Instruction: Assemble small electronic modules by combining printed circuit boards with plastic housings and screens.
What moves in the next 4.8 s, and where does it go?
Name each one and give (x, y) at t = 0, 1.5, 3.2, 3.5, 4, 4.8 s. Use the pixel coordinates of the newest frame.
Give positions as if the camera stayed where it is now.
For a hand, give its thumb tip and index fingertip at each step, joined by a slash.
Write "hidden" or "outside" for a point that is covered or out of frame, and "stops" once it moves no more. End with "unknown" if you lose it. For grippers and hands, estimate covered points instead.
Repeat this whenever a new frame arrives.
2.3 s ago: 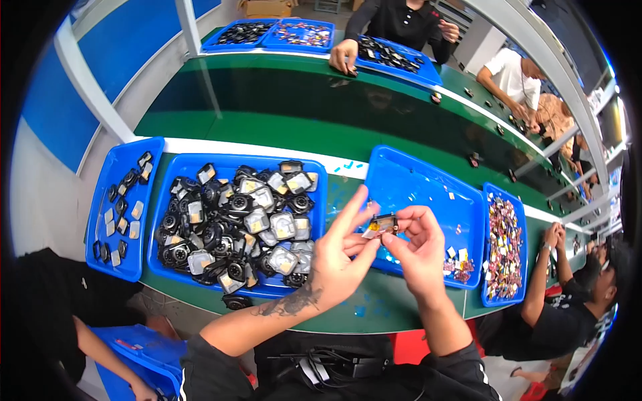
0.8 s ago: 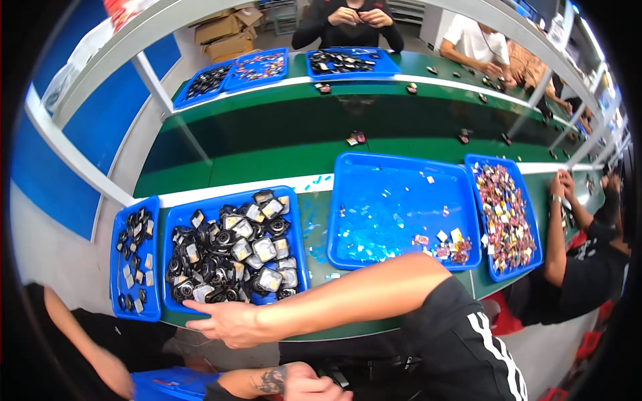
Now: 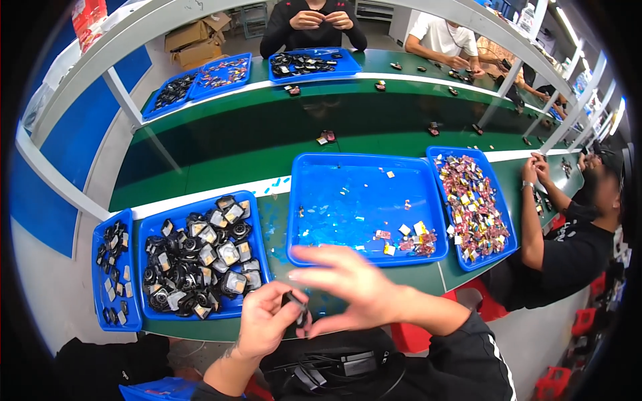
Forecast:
black plastic housing with screen: (296, 309) (309, 243) (304, 250) (307, 253) (299, 230) (319, 228)
left hand: (297, 306)/(301, 296) (331, 257)/(327, 242) (317, 244)/(322, 239) (324, 249)/(328, 241) (298, 233)/(298, 212) (312, 245)/(316, 218)
right hand: (313, 327)/(295, 276) (327, 245)/(332, 236) (349, 223)/(343, 212) (333, 241)/(323, 235) (330, 245)/(326, 234) (323, 237)/(323, 234)

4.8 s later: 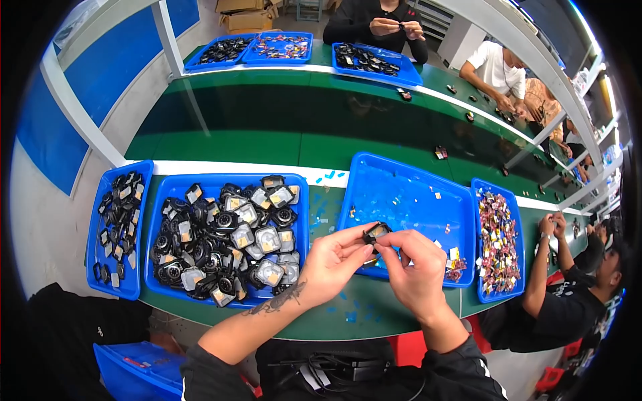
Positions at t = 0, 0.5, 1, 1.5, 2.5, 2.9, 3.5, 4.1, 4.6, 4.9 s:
black plastic housing with screen: (377, 234) (380, 232) (385, 235) (380, 223) (378, 249) (380, 240) (377, 241) (385, 134) (407, 141) (407, 141)
red circuit board with battery: (373, 249) (375, 249) (381, 246) (388, 242) (390, 256) (387, 248) (368, 244) (377, 139) (405, 142) (405, 142)
left hand: (369, 250)/(377, 223) (370, 251)/(377, 223) (369, 254)/(377, 226) (357, 237)/(362, 211) (373, 260)/(378, 248) (375, 258)/(381, 240) (371, 255)/(374, 223) (391, 291)/(415, 295) (354, 265)/(322, 239) (323, 222)/(327, 202)
right hand: (383, 245)/(385, 242) (380, 246)/(383, 240) (382, 248)/(388, 247) (382, 252)/(393, 236) (398, 253)/(399, 249) (384, 255)/(393, 238) (380, 248)/(397, 225) (376, 143)/(386, 130) (299, 195)/(299, 186) (330, 243)/(327, 221)

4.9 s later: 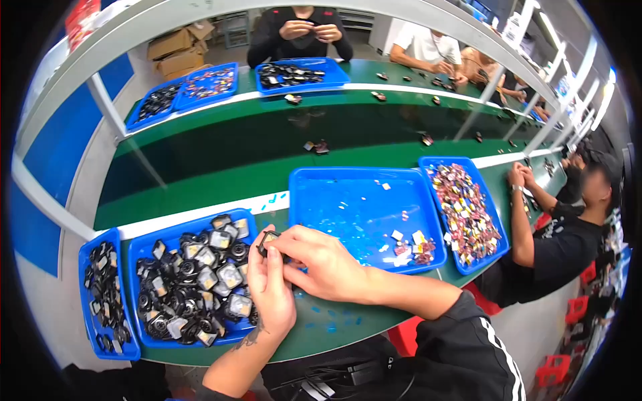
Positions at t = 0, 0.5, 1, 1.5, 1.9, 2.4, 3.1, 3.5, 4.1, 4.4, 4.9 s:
black plastic housing with screen: (268, 243) (300, 256) (300, 254) (317, 262) (334, 271) (319, 265) (332, 260) (323, 258) (316, 259) stops
handful of red circuit boards: hidden hidden hidden (474, 228) (477, 223) (418, 208) (394, 220) (394, 220) hidden hidden hidden
handful of red circuit boards: hidden hidden hidden hidden hidden hidden (457, 209) (463, 205) (398, 223) (385, 235) (385, 235)
red circuit board with battery: hidden hidden hidden hidden hidden hidden hidden hidden hidden (375, 237) (346, 267)
left hand: (271, 248)/(272, 228) (302, 255)/(297, 233) (316, 263)/(321, 254) (323, 271)/(331, 269) (333, 280)/(342, 278) (327, 268)/(331, 246) (331, 269)/(332, 243) (323, 264)/(321, 243) (318, 262)/(314, 239) (328, 263)/(328, 243) (341, 275)/(339, 266)
right hand: (285, 265)/(274, 246) (404, 250)/(405, 236) (393, 248)/(402, 234) (470, 247)/(468, 210) (472, 234)/(472, 213) (419, 220)/(414, 197) (458, 225)/(452, 196) (465, 214)/(468, 198) (389, 237)/(390, 215) (376, 245)/(378, 235) (346, 263)/(346, 257)

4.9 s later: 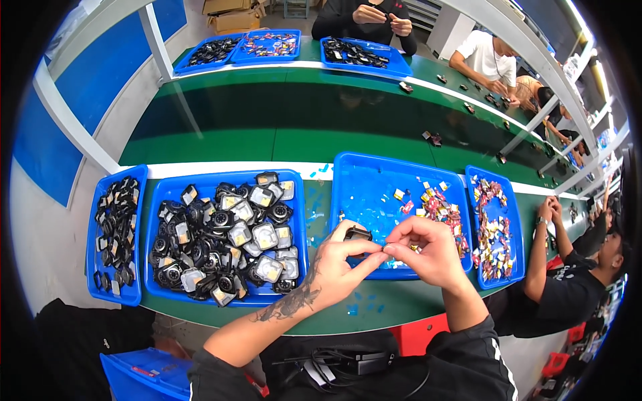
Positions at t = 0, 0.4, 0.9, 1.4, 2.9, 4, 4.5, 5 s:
black plastic housing with screen: (357, 238) (358, 239) (346, 234) (344, 233) (374, 224) (363, 223) (361, 232) (367, 229)
red circuit board with battery: (386, 252) (387, 253) (386, 250) (372, 241) (370, 243) (372, 244) (378, 243) (371, 237)
left hand: (379, 259)/(378, 250) (375, 254)/(378, 247) (371, 250)/(371, 242) (361, 235)/(367, 226) (363, 234)/(372, 210) (356, 241)/(372, 231) (363, 245)/(368, 230) (367, 242)/(372, 226)
right hand: (389, 247)/(389, 241) (386, 240)/(383, 247) (379, 233)/(379, 241) (372, 232)/(368, 220) (373, 232)/(389, 231) (381, 241)/(385, 226) (389, 240)/(387, 233) (378, 242)/(388, 222)

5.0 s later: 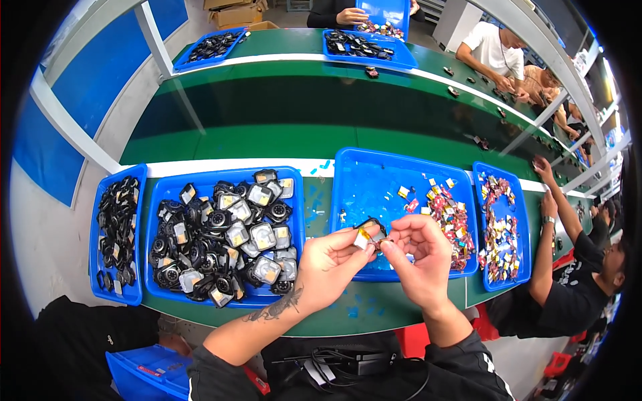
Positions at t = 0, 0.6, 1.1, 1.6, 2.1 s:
black plastic housing with screen: (371, 232) (372, 235) (369, 234) (380, 131) (380, 132)
red circuit board with battery: (375, 240) (366, 244) (364, 239) (375, 133) (381, 136)
left hand: (370, 245)/(376, 228) (372, 253)/(372, 214) (369, 250)/(365, 212) (275, 197)/(267, 185) (290, 181)/(287, 174)
right hand: (382, 246)/(394, 224) (384, 245)/(396, 211) (376, 244)/(388, 216) (375, 137)/(385, 122) (410, 189)/(416, 182)

